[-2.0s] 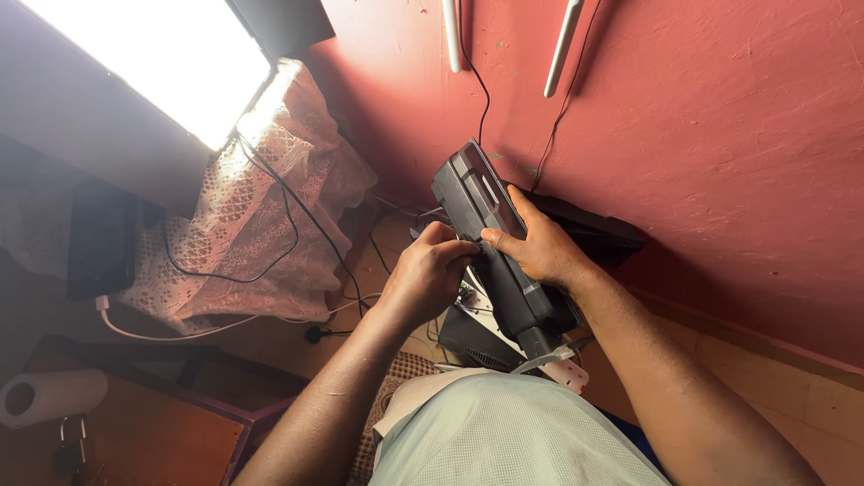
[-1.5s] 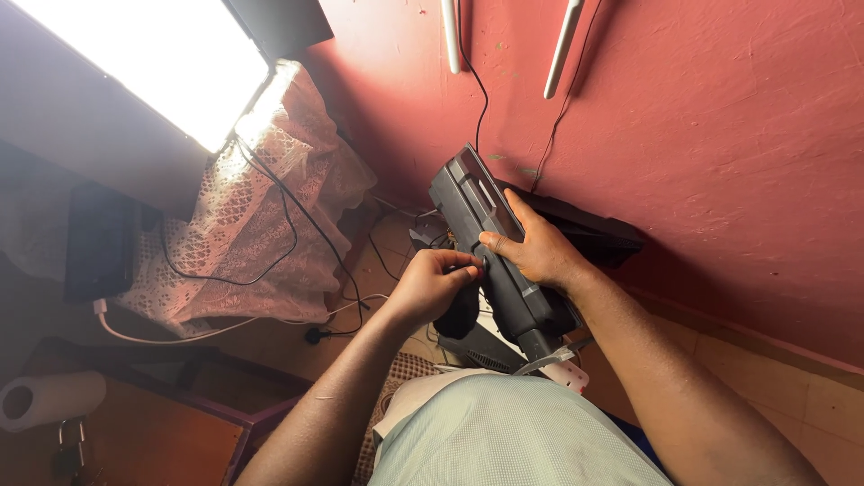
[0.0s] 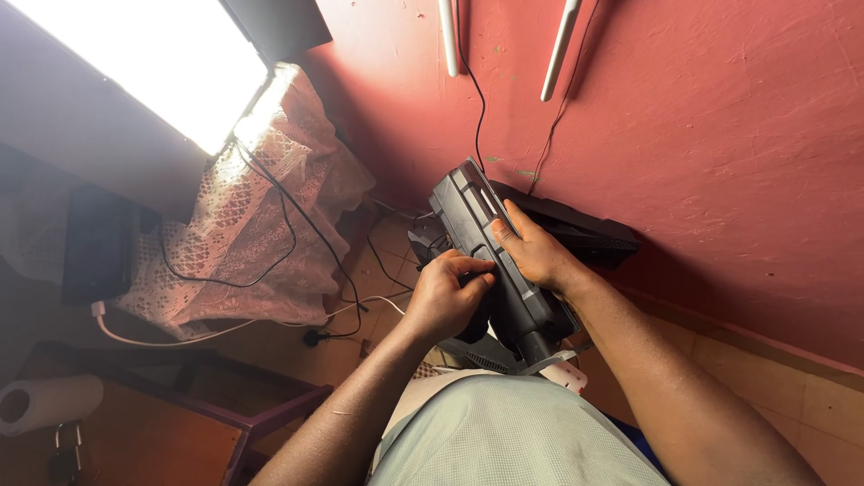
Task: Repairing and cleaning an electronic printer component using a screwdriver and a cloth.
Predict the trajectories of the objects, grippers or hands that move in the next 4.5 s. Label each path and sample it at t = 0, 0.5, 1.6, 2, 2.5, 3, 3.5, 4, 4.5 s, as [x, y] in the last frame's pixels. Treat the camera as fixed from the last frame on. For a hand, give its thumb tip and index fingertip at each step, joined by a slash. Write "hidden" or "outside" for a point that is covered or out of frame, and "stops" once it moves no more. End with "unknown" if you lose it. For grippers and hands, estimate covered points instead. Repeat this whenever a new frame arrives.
long black plastic device housing: [499, 259] [499, 259] [508, 254] [498, 263] [502, 267] [500, 264] [504, 254] [479, 244] [502, 221]
dark cloth with red patches: [474, 317] [474, 313] [481, 293] [468, 299] [468, 297] [468, 293] [455, 300] [444, 281] [451, 279]
left hand: [489, 278]/[489, 266] [475, 288]/[486, 277] [482, 267]/[481, 260] [461, 253]/[462, 247] [474, 270]/[475, 261] [474, 271]/[479, 264] [455, 261]/[460, 260] [457, 269]/[454, 271] [466, 267]/[464, 265]
right hand: [497, 221]/[509, 203] [495, 222]/[510, 203] [520, 208]/[500, 201] [500, 226]/[487, 210] [506, 229]/[486, 219] [505, 224]/[490, 215] [508, 225]/[501, 206] [477, 231]/[481, 193] [500, 245]/[512, 208]

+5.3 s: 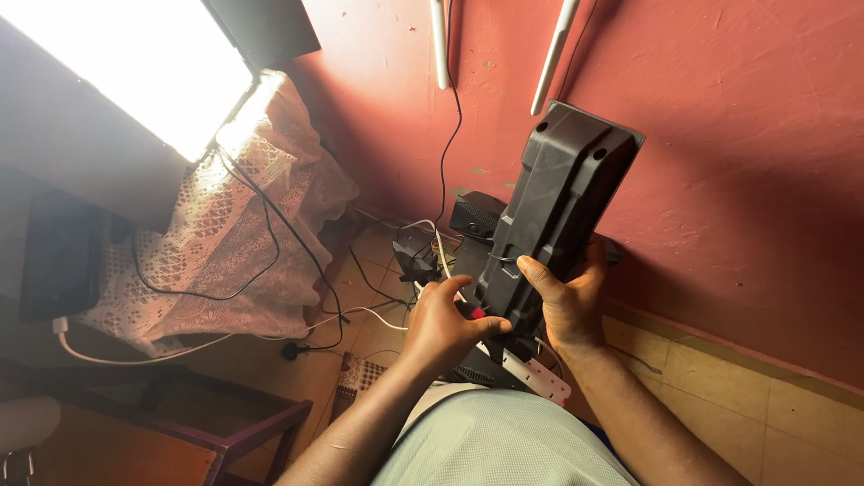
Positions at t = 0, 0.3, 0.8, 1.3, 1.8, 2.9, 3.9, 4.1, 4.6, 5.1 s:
long black plastic device housing: [552, 220] [564, 216] [580, 231] [594, 259] [604, 254] [609, 243] [616, 231] [613, 229] [611, 226] [604, 222]
dark cloth with red patches: [475, 317] [495, 323] [486, 305] [487, 301] [505, 304] [508, 283] [507, 280] [506, 284] stops
left hand: [510, 329]/[464, 284] [525, 349]/[472, 253] [503, 331]/[478, 248] [490, 321]/[495, 244] [510, 325]/[504, 250] [510, 260]/[492, 251] [526, 273]/[513, 247] [512, 266]/[514, 251] [502, 262]/[510, 248] [506, 259]/[513, 245]
right hand: [524, 262]/[552, 229] [523, 265]/[561, 231] [561, 264]/[566, 244] [633, 270]/[622, 264] [567, 270]/[585, 252] [575, 275]/[585, 255] [569, 262]/[585, 248] [567, 261]/[583, 245] [560, 258]/[590, 236] [553, 254]/[593, 228]

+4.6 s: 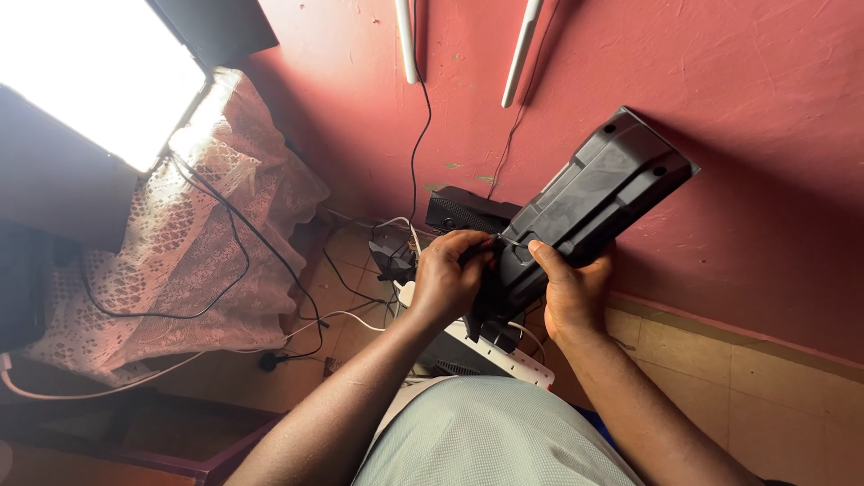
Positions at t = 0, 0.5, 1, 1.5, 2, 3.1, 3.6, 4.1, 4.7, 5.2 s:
long black plastic device housing: [583, 211] [577, 207] [574, 206] [579, 210] [577, 210] [568, 219] [565, 219] [571, 228] stops
dark cloth with red patches: [483, 281] [485, 280] [484, 282] [485, 292] [480, 294] [473, 287] [476, 290] [485, 291] [490, 298] [485, 301]
right hand: [536, 246]/[563, 222] [529, 242]/[566, 214] [526, 241]/[562, 215] [527, 245]/[568, 218] [528, 245]/[574, 217] [522, 241]/[561, 226] [528, 244]/[564, 229] [532, 253]/[548, 240] [539, 251]/[577, 229] [536, 253]/[572, 231]

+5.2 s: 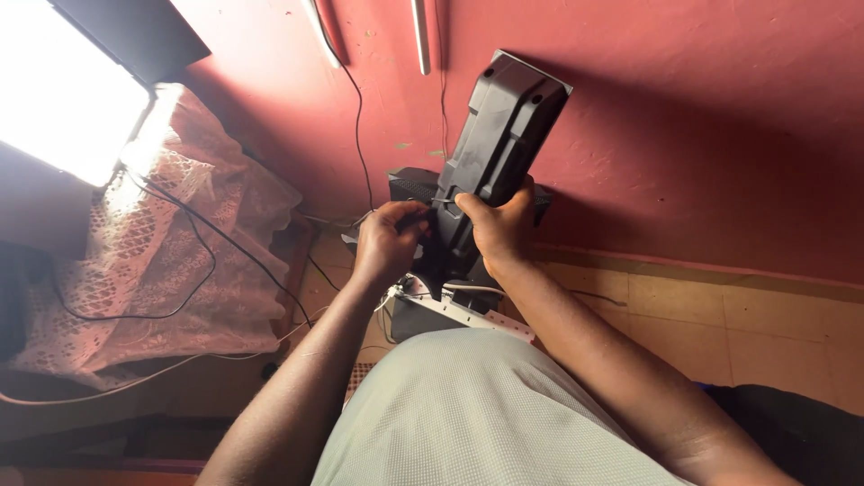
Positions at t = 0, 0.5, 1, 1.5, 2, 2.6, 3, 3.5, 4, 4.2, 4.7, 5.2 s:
long black plastic device housing: [491, 162] [492, 159] [486, 159] [487, 158] [491, 163] [485, 169] [490, 174] [488, 175] [493, 178] [490, 180] [452, 180] [438, 184]
dark cloth with red patches: [428, 252] [426, 246] [424, 244] [423, 244] [422, 230] [417, 234] [414, 237] [410, 248] [403, 253] [400, 253] [421, 246] [415, 249]
left hand: [423, 221]/[424, 208] [418, 216]/[419, 202] [420, 210]/[421, 195] [418, 209]/[421, 194] [421, 207]/[426, 196] [422, 218]/[426, 209] [420, 228]/[421, 218] [411, 249]/[414, 241] [404, 254]/[405, 244] [403, 259]/[402, 249] [421, 212]/[412, 210] [417, 210]/[415, 213]
right hand: [462, 196]/[495, 171] [461, 192]/[491, 168] [456, 193]/[483, 169] [457, 195]/[479, 171] [471, 202]/[480, 182] [478, 207]/[481, 182] [483, 211]/[485, 181] [483, 211]/[487, 192] [485, 212]/[489, 206] [476, 213]/[481, 202] [440, 212]/[450, 181] [431, 221]/[445, 172]

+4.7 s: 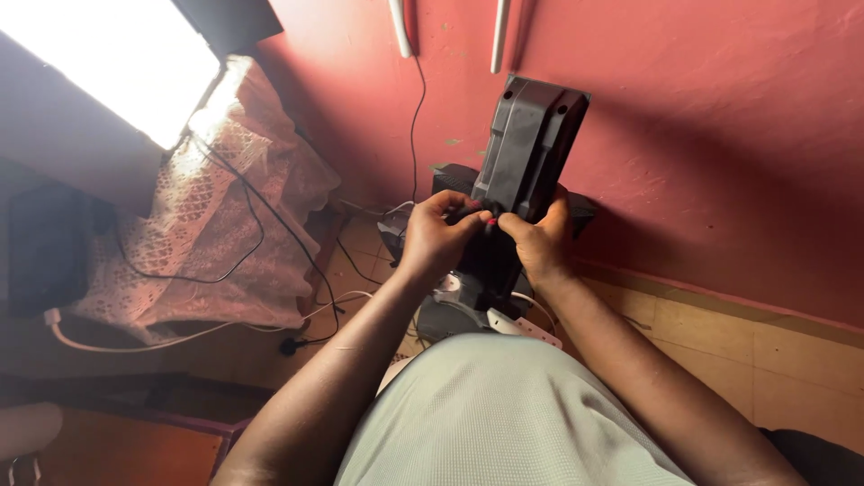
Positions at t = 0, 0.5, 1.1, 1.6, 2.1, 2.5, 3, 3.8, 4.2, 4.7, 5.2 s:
dark cloth with red patches: [479, 246] [473, 248] [466, 233] [464, 231] [465, 228] [462, 227] [468, 230] [463, 229] stops
left hand: [485, 213]/[475, 209] [482, 210]/[477, 213] [184, 232]/[168, 230] [117, 208]/[99, 222] [97, 226]/[68, 233] [301, 234]/[305, 252] [151, 228]/[96, 238] [102, 245]/[49, 229] [45, 276]/[46, 272] [4, 269]/outside [69, 272]/[94, 291]
right hand: [503, 215]/[517, 185] [492, 223]/[514, 176] [494, 210]/[505, 187] [489, 213]/[509, 184] stops

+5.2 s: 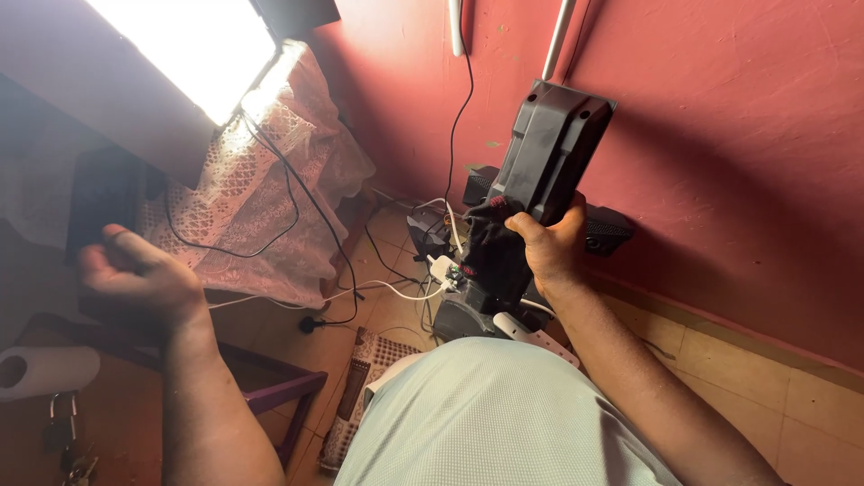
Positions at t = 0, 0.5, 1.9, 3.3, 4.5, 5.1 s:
long black plastic device housing: [540, 186] [541, 187] [580, 210] [580, 210] [592, 200] [586, 196]
dark cloth with red patches: [489, 235] [489, 235] [466, 251] [467, 248] [501, 222] [517, 219]
left hand: [112, 229]/[132, 250] [120, 225]/[121, 233] [465, 232]/[453, 233] [469, 243]/[460, 237] [504, 206]/[496, 195] [519, 214]/[513, 198]
right hand: [515, 216]/[540, 189] [515, 218]/[537, 192] [585, 210]/[589, 200] [534, 233]/[560, 218] [523, 244]/[574, 233] [523, 238]/[573, 222]

